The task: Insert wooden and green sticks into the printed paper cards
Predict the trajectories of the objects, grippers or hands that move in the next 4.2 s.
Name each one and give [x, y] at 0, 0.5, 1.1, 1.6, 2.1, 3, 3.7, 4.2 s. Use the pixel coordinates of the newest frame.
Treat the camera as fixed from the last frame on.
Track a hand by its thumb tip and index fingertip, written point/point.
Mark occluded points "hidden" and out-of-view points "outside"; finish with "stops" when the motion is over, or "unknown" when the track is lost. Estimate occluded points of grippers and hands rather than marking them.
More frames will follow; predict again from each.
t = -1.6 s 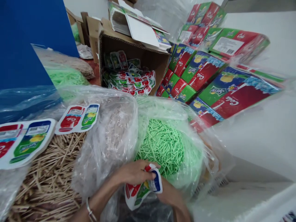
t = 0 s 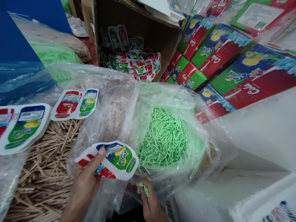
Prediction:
red and green printed paper card: [109, 160] [73, 187] outside [49, 210] [73, 195] [56, 214] outside [7, 154]
small bunch of green sticks: [144, 189] [143, 183] [89, 188] [87, 181] [102, 172] [75, 186] hidden hidden
left hand: [110, 148]/[103, 147] [81, 173]/[72, 172] [39, 206]/[42, 205] [59, 192]/[65, 199] [82, 186]/[75, 196] [69, 200]/[70, 199] outside outside/[9, 134]
right hand: [142, 189]/[134, 185] [142, 186]/[133, 179] [82, 192]/[77, 184] [78, 187]/[78, 177] [94, 172]/[90, 173] [75, 196]/[73, 172] outside/[46, 191] [20, 148]/[36, 142]

